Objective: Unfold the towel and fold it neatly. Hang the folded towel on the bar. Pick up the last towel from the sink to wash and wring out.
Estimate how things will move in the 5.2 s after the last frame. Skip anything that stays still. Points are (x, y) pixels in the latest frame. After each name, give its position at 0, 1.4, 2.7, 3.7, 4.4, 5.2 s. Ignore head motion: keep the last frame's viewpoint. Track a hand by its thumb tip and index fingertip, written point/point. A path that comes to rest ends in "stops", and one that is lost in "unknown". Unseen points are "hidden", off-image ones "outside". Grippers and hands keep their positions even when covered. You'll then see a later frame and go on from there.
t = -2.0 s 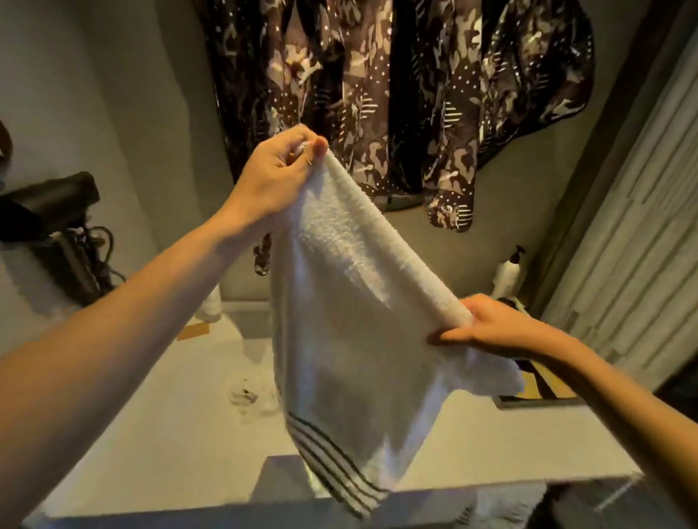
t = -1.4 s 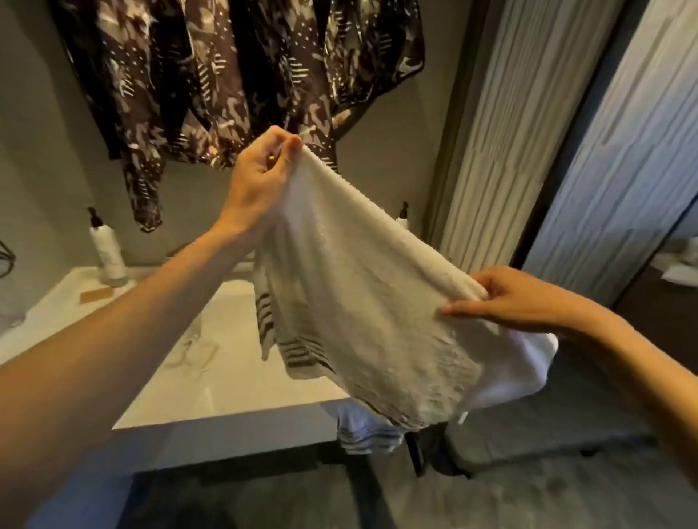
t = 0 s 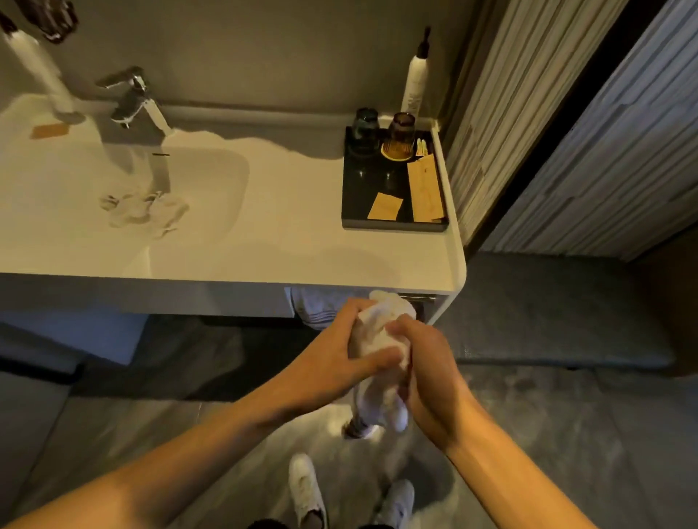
large white towel with dark stripes: (378, 360) (415, 306) (388, 376) (381, 318) (367, 324) hidden
left hand: (402, 350)/(392, 312) (386, 287)/(393, 276) (381, 391)/(371, 395) (341, 286)/(320, 286) (343, 312)/(339, 311) (18, 226)/(44, 228)
right hand: (385, 322)/(371, 332) (446, 309)/(422, 311) (414, 383)/(404, 368) (404, 289)/(414, 285) (390, 309)/(395, 313) (119, 171)/(133, 190)

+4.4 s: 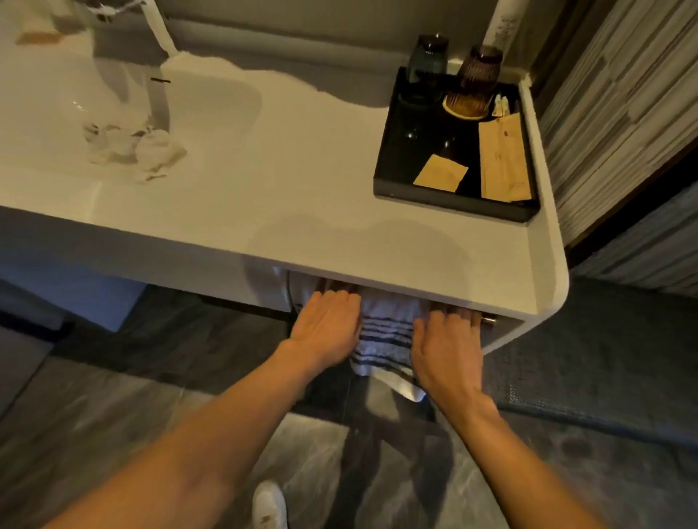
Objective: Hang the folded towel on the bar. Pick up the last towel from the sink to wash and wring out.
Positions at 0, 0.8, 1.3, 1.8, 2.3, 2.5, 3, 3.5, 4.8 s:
white hand towel with gray stripes: (110, 144) (110, 144) (110, 144) (68, 99) (17, 94) (28, 75) (51, 71) (86, 151) outside
left hand: (355, 317)/(350, 314) outside (1, 129)/(26, 134) (32, 120)/(58, 143) (27, 52)/(13, 50) outside (64, 43)/(54, 44) (94, 125)/(92, 136) outside
right hand: (426, 325)/(431, 331) outside/(20, 48) (94, 120)/(110, 121) (52, 81)/(52, 75) outside (45, 29)/(23, 53) outside (42, 136)/(53, 137) outside

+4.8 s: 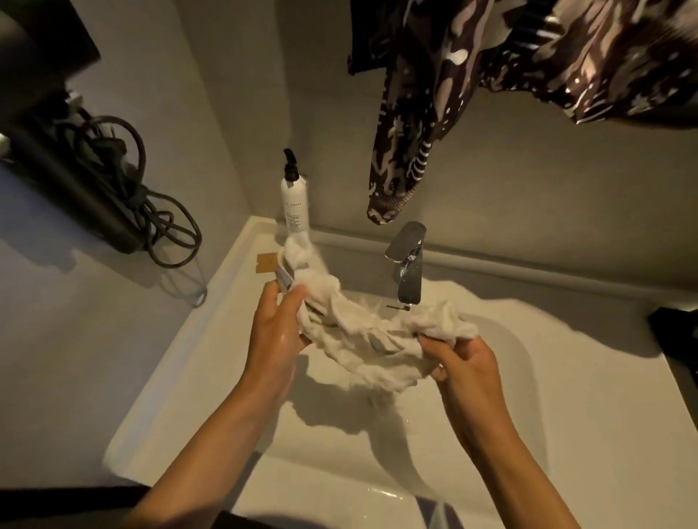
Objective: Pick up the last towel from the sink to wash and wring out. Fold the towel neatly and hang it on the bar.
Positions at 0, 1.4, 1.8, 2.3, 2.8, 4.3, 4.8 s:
white hand towel with gray stripes: (369, 336) (348, 344) (356, 376) (389, 369) (407, 376) (501, 451) outside
left hand: (305, 286)/(310, 269) (277, 288)/(294, 286) (253, 296)/(262, 301) (306, 316)/(287, 343) (304, 321)/(297, 300) (410, 399)/(438, 425) outside
right hand: (417, 342)/(414, 322) (438, 305)/(388, 310) (465, 371)/(460, 362) (505, 366)/(488, 370) (547, 359)/(522, 366) (541, 431)/(487, 399) outside

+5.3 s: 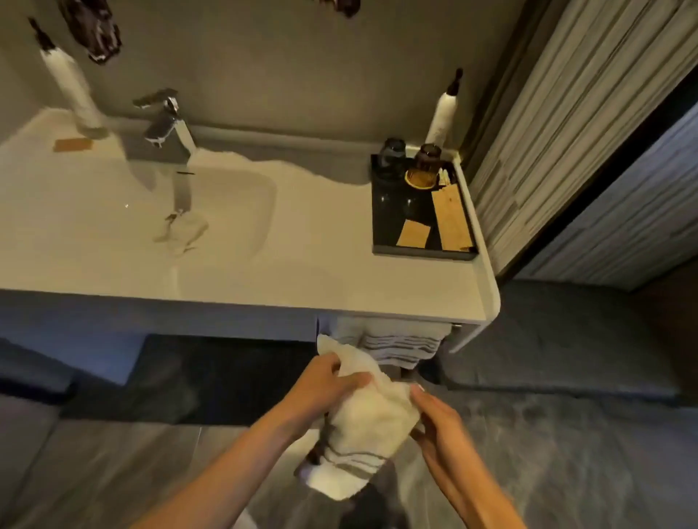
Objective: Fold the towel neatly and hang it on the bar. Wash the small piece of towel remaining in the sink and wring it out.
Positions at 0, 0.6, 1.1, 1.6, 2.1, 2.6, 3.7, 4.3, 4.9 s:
white hand towel with gray stripes: (362, 423) (401, 398) (386, 345) (382, 340) (383, 345) (401, 344) hidden hidden hidden
small white washcloth with gray stripes: (183, 230) (183, 230) (183, 230) (183, 230) (183, 230) (183, 230) (183, 230) (144, 223) (102, 228)
left hand: (372, 374)/(357, 379) (386, 395)/(378, 370) (354, 320)/(355, 320) (362, 346)/(361, 336) (360, 337)/(356, 343) (326, 386)/(327, 359) (88, 242)/(101, 239) (109, 207)/(131, 223) (114, 206)/(110, 218)
right hand: (417, 379)/(394, 382) (410, 386)/(410, 368) (415, 320)/(409, 322) (404, 337)/(408, 343) (406, 335)/(405, 347) (371, 378)/(378, 352) (171, 230)/(186, 210) (143, 218)/(141, 212) (141, 211)/(145, 210)

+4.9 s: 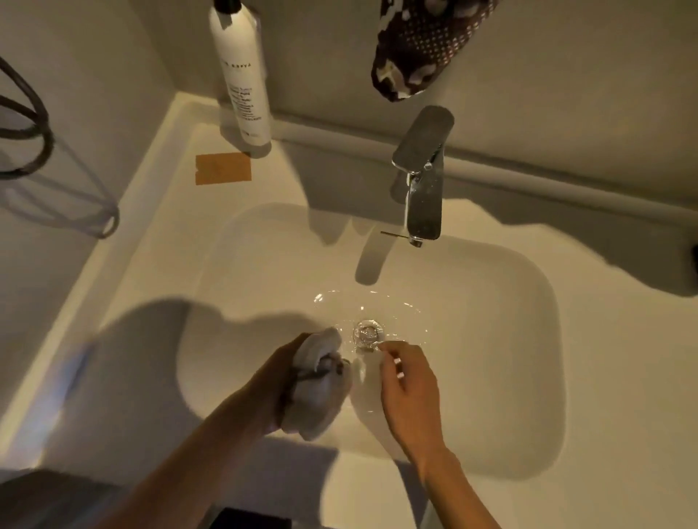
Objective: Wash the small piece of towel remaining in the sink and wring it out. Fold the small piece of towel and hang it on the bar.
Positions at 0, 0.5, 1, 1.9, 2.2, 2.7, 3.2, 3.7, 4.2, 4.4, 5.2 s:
small white washcloth with gray stripes: (317, 383) (311, 372) (381, 327) (356, 339) (348, 359) (363, 351) (408, 322) (536, 285) (466, 328) (455, 351) (456, 386)
left hand: (332, 342)/(331, 369) (301, 306)/(331, 343) (395, 297)/(395, 295) (362, 313)/(358, 317) (351, 332)/(348, 338) (377, 311)/(367, 323) (372, 277)/(387, 281) outside/(625, 136) outside (336, 23)/(251, 167) (426, 330)/(397, 306)
right hand: (377, 357)/(374, 346) (376, 332)/(379, 327) (378, 316)/(340, 307) (337, 351)/(340, 349) (346, 375)/(343, 370) (350, 383)/(366, 356) (438, 357)/(418, 330) (532, 299)/(552, 290) (614, 253)/(528, 197) (595, 254)/(522, 266) (610, 321)/(561, 336)

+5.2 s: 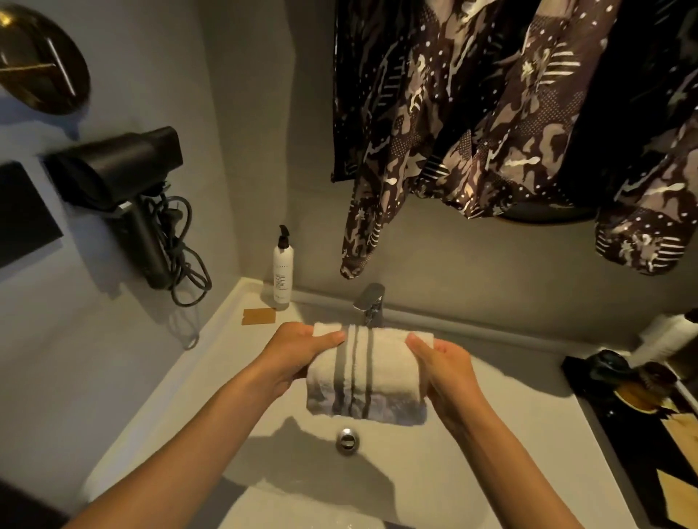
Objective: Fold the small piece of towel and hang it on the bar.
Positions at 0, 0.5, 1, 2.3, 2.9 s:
small white washcloth with gray stripes: (368, 373) (412, 428) outside outside outside
left hand: (349, 336)/(344, 340) (379, 362)/(382, 372) outside outside outside
right hand: (408, 337)/(401, 349) (466, 391)/(456, 406) outside outside outside

